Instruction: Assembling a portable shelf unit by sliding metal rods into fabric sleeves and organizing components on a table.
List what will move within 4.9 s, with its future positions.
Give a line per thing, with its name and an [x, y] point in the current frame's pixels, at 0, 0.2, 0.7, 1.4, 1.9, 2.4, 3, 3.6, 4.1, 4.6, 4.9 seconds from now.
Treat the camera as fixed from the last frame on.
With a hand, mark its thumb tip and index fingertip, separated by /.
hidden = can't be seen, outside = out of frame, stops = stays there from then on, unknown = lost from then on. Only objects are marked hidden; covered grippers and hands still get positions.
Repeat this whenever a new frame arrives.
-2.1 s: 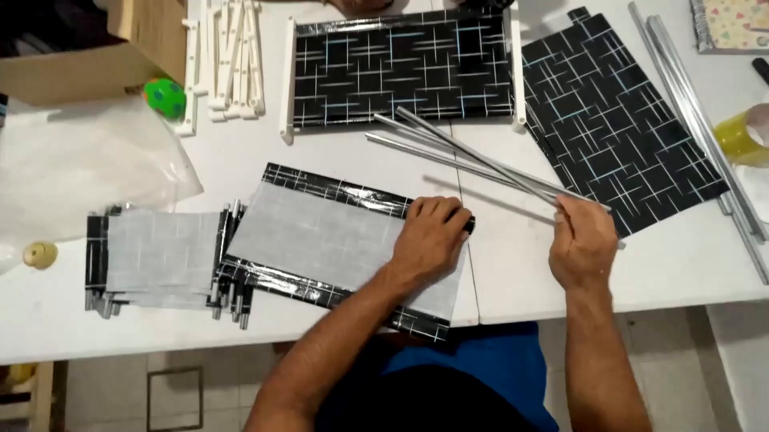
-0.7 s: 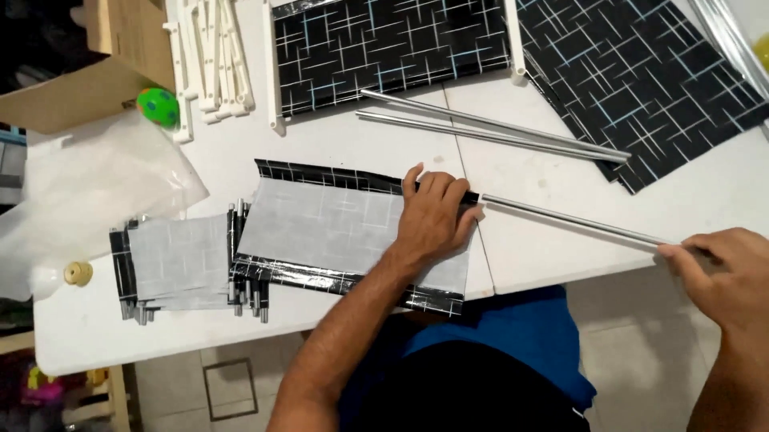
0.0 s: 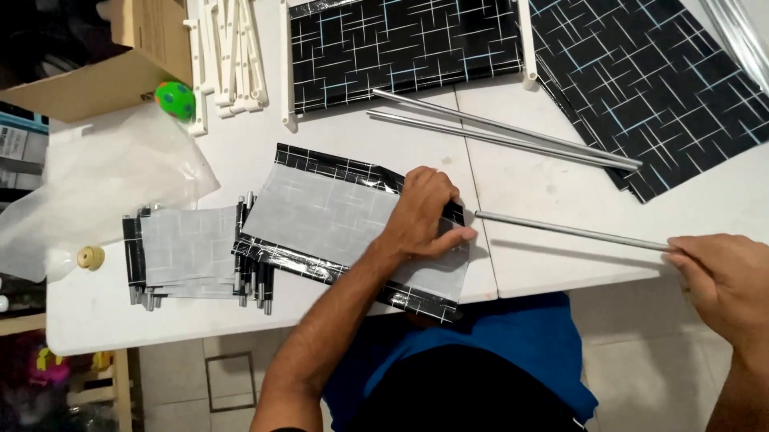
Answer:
black patterned fabric panel with grey backing: [354, 230] [350, 230] [344, 229] [345, 229] [347, 232] [354, 236] [362, 224] [374, 216] [382, 219] [377, 210] [371, 207]
silver metal rod: [601, 236] [591, 230] [591, 223] [587, 219] [594, 215] [572, 229] [542, 188] [520, 190] [489, 193] stops
left hand: [468, 233]/[453, 208] [462, 238]/[452, 214] [451, 241]/[445, 215] [450, 246]/[442, 221] [448, 224]/[449, 222] [472, 201]/[472, 206] [489, 182]/[490, 182] [508, 197]/[511, 184] [255, 178]/[217, 141] [474, 301]/[477, 282] [465, 284]/[461, 280]
right hand: [671, 255]/[673, 241] [653, 240]/[653, 230] [657, 229]/[652, 218] [654, 219]/[653, 208] [667, 218]/[670, 200] [650, 243]/[647, 235] [641, 179]/[647, 170] [490, 180]/[494, 155] outside [521, 155]/[516, 150] [519, 150]/[529, 147]

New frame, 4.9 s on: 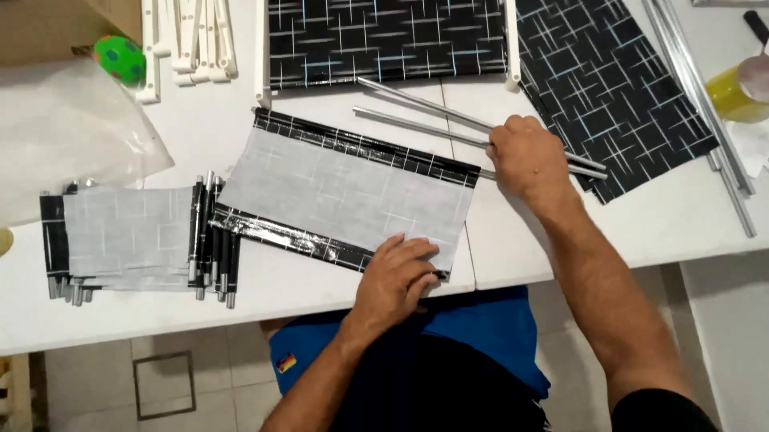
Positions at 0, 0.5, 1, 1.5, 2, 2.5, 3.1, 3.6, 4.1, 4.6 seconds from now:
black patterned fabric panel with grey backing: [346, 196] [344, 191] [345, 196] [345, 204] [375, 209] [391, 210] [388, 202] [429, 221] [407, 219] [391, 179]
silver metal rod: [478, 142] [543, 251] [567, 292] [537, 301] [517, 264] hidden hidden hidden hidden hidden
left hand: [439, 277]/[434, 273] [427, 273]/[429, 264] [429, 280]/[429, 269] [442, 287]/[437, 283] [481, 263]/[483, 266] [508, 258]/[514, 254] [513, 252]/[521, 238] [382, 233]/[393, 224] [309, 158]/[304, 150] [357, 177]/[350, 149]
right hand: [491, 149]/[499, 147] [597, 258]/[599, 249] [590, 302]/[589, 294] [600, 312]/[612, 331] [526, 271]/[531, 243] [530, 254]/[527, 234] [520, 251]/[523, 225] [559, 256]/[566, 244] [524, 147]/[554, 111] [513, 159]/[524, 138]

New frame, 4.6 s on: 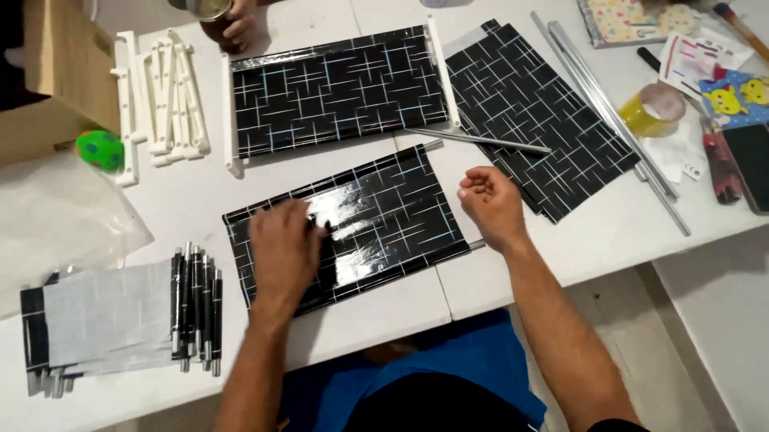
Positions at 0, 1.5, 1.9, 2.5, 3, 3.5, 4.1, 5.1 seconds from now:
black patterned fabric panel with grey backing: [348, 228] [312, 267] [312, 267] [312, 267] [312, 267] [336, 278] [338, 285] [334, 294]
white plastic side bracket: hidden [208, 208] [333, 313] [475, 196] [498, 205] [510, 214] [493, 221] [495, 228]
left hand: [323, 229]/[313, 204] [201, 283]/[201, 267] [254, 361]/[277, 346] [385, 321]/[380, 287] [380, 267]/[373, 250] [407, 189]/[401, 182] [418, 178]/[415, 176] [420, 181]/[420, 178]
right hand: [460, 194]/[467, 175] [446, 202]/[447, 196] [452, 248]/[452, 229] [494, 236]/[485, 231] [511, 227]/[494, 220] [533, 197]/[496, 192] [485, 177]/[466, 155] [480, 186]/[465, 153]

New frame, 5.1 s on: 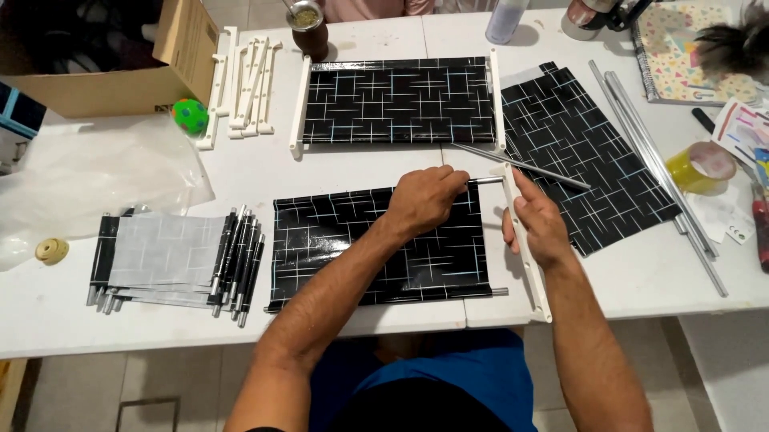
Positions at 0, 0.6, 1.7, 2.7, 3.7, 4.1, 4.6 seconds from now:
black patterned fabric panel with grey backing: [377, 248] [370, 246] [363, 242] [353, 229] [367, 219] stops
white plastic side bracket: [526, 242] [525, 244] [513, 242] [490, 232] [490, 220] stops
left hand: [464, 184]/[464, 183] [460, 181]/[464, 187] [452, 178]/[460, 190] [484, 281]/[481, 279] [486, 274]/[483, 277] stops
right hand: [519, 200]/[509, 168] [518, 203]/[512, 168] [503, 202]/[506, 164] [497, 309]/[501, 255] [499, 294]/[507, 256] [507, 285]/[504, 261] [496, 288]/[501, 262]

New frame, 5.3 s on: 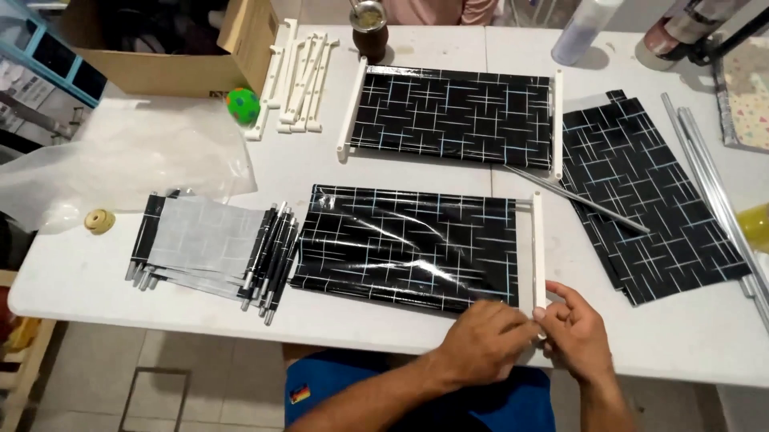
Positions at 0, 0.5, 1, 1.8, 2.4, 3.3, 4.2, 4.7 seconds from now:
black patterned fabric panel with grey backing: [411, 248] [423, 243] [391, 188] [436, 181] [450, 154] [447, 260] stops
white plastic side bracket: [540, 264] [565, 269] [540, 264] [420, 269] [412, 286] [328, 249] stops
white plastic side bracket: hidden hidden hidden hidden hidden hidden [304, 77] [546, 283]
left hand: [520, 341]/[536, 329] [454, 325]/[454, 318] [413, 287]/[414, 293] [359, 265]/[366, 260] [351, 252]/[356, 240] [366, 177]/[367, 171] [296, 136]/[296, 129] [480, 341]/[488, 322]
right hand: [535, 310]/[545, 284] [536, 316]/[541, 304] [538, 297]/[545, 276] [485, 218]/[486, 224] [485, 236]/[490, 248] [561, 332]/[557, 326] [588, 314]/[594, 313] [542, 319]/[540, 287]

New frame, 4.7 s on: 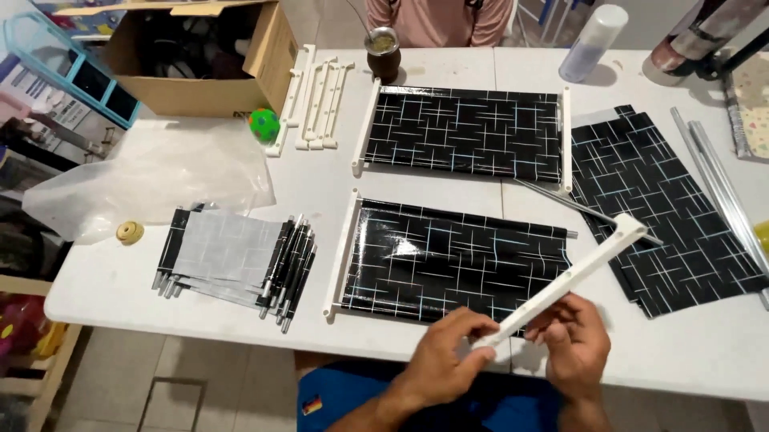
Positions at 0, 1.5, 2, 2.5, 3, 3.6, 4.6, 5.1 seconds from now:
black patterned fabric panel with grey backing: [454, 264] [457, 261] [453, 268] [451, 268] [446, 276] [444, 279] [448, 275] [450, 273]
white plastic side bracket: [555, 292] [608, 304] [609, 304] [606, 311] [613, 319] [605, 309] [591, 311] [594, 318]
left hand: [490, 350]/[498, 330] [356, 260]/[348, 239] [346, 260]/[344, 238] [477, 256]/[476, 234] [537, 244]/[541, 238] [564, 243]/[554, 241] [573, 247]/[567, 247] [572, 241]/[568, 250]
right hand: [551, 328]/[550, 296] [605, 297]/[610, 285] [604, 296]/[611, 284] [602, 313]/[622, 272] [617, 310]/[631, 268] [614, 269]/[595, 266] [596, 274]/[601, 242] [592, 281]/[600, 244]

